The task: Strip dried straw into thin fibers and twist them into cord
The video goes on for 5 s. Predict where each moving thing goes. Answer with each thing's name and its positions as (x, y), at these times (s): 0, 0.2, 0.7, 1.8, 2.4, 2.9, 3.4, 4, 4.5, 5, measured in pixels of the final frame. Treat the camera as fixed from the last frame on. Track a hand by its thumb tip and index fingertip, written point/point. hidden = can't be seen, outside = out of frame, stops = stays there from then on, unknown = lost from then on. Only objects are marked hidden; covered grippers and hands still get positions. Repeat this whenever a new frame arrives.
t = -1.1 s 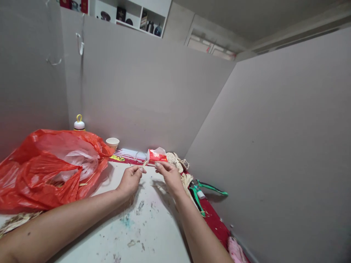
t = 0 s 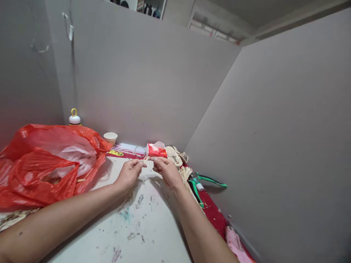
thin straw strands: (146, 161) (147, 164) (145, 161) (145, 164) (146, 165) (136, 183) (149, 170) (146, 167) (144, 165) (142, 163)
left hand: (145, 162)/(146, 167) (147, 163)/(145, 170) (146, 161)/(145, 168) (148, 163)/(146, 171) (153, 165)/(149, 175) (151, 169)/(150, 174) (146, 173)/(144, 178) (142, 175)/(141, 177) (146, 167)/(145, 171) (142, 163)/(142, 168)
right hand: (152, 158)/(151, 163) (148, 162)/(146, 166) (148, 162)/(146, 165) (147, 162)/(147, 167) (148, 159)/(147, 166) (156, 162)/(152, 157) (150, 158)/(155, 172) (148, 165)/(153, 173) (150, 168)/(146, 166) (164, 152)/(163, 165)

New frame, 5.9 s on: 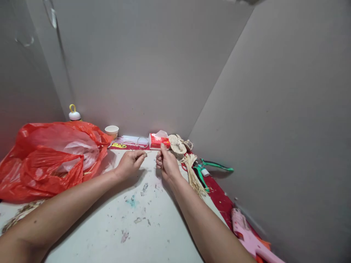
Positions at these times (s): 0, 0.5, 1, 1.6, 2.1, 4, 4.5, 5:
thin straw strands: (146, 153) (149, 156) (158, 156) (136, 170) (136, 171) (149, 158) (136, 172) (149, 162)
left hand: (145, 156)/(144, 163) (146, 158)/(145, 164) (135, 152)/(137, 146) (148, 154)/(148, 158) (149, 154)/(148, 158) (150, 161)/(148, 164) (149, 158)/(145, 161) (146, 166)/(146, 171)
right hand: (157, 145)/(157, 156) (155, 147)/(155, 152) (168, 140)/(169, 150) (148, 153)/(148, 155) (157, 145)/(153, 148) (153, 147)/(154, 157) (149, 155)/(149, 161) (148, 152)/(154, 163)

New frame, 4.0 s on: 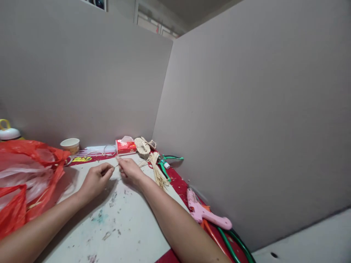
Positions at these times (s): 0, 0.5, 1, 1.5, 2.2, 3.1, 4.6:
thin straw strands: (115, 168) (102, 186) (115, 172) (101, 181) (114, 166) (114, 170) (104, 180)
left hand: (116, 171)/(114, 175) (114, 168)/(110, 172) (112, 177)/(112, 182) (114, 166)/(110, 172) (113, 174)/(110, 179) (116, 169)/(113, 175) (114, 168)/(111, 173)
right hand: (117, 156)/(121, 166) (114, 165)/(115, 171) (113, 162)/(121, 171) (113, 162)/(116, 166) (114, 164)/(119, 171) (113, 163)/(118, 173) (114, 167)/(114, 171)

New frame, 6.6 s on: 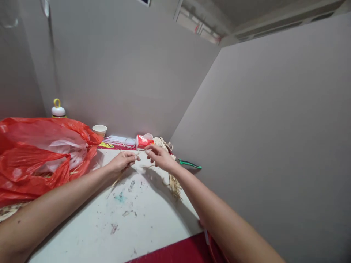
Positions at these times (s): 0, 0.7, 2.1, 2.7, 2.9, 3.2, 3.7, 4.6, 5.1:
thin straw strands: (131, 162) (129, 167) (134, 163) (138, 165) (137, 162) (141, 163) (141, 161) (142, 164) (137, 164)
bundle of dried straw: (174, 183) (174, 183) (174, 183) (174, 183) (174, 183) (174, 183) (174, 183) (174, 183) (170, 160)
left hand: (140, 157)/(138, 160) (138, 161)/(136, 158) (139, 160)/(134, 163) (140, 162)/(137, 165) (142, 163)/(140, 169) (143, 163)/(142, 169) (141, 160)/(140, 165) (142, 161)/(141, 167) (138, 161)/(138, 166)
right hand: (147, 152)/(147, 154) (140, 159)/(140, 165) (138, 157)/(138, 160) (142, 155)/(145, 165) (140, 157)/(142, 165) (141, 156)/(142, 165) (153, 151)/(149, 162) (146, 154)/(146, 163) (168, 160)/(171, 157)

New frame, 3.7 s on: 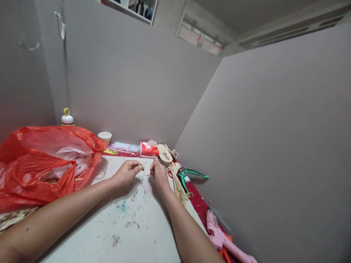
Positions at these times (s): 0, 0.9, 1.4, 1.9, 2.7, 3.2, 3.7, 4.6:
thin straw strands: (145, 169) (146, 171) (140, 172) (141, 172) (141, 174) (141, 172) (139, 174) (138, 166)
bundle of dried straw: (178, 183) (178, 183) (175, 168) (194, 165) (195, 171) (209, 162) (193, 166) (177, 169)
right hand: (157, 158)/(153, 170) (150, 162)/(150, 171) (173, 168)/(176, 165) (197, 150)/(199, 145) (226, 149)/(221, 160) (244, 155)/(225, 152) unknown

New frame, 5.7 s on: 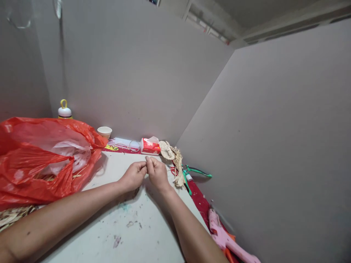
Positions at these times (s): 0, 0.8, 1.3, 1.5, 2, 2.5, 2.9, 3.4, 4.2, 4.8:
left hand: (151, 170)/(150, 176) (148, 165)/(144, 172) (148, 161)/(146, 167) (147, 160)/(143, 165) (146, 158)/(144, 164) (145, 160)/(146, 163) (148, 163)/(147, 169) (143, 160)/(144, 162) (142, 162)/(142, 160) (146, 159)/(140, 168)
right hand: (147, 158)/(151, 169) (147, 160)/(146, 171) (162, 151)/(155, 161) (149, 157)/(147, 163) (151, 156)/(149, 162) (148, 157)/(149, 160) (146, 160)/(147, 167) (148, 159)/(151, 164) (147, 159)/(147, 163) (145, 162)/(145, 163)

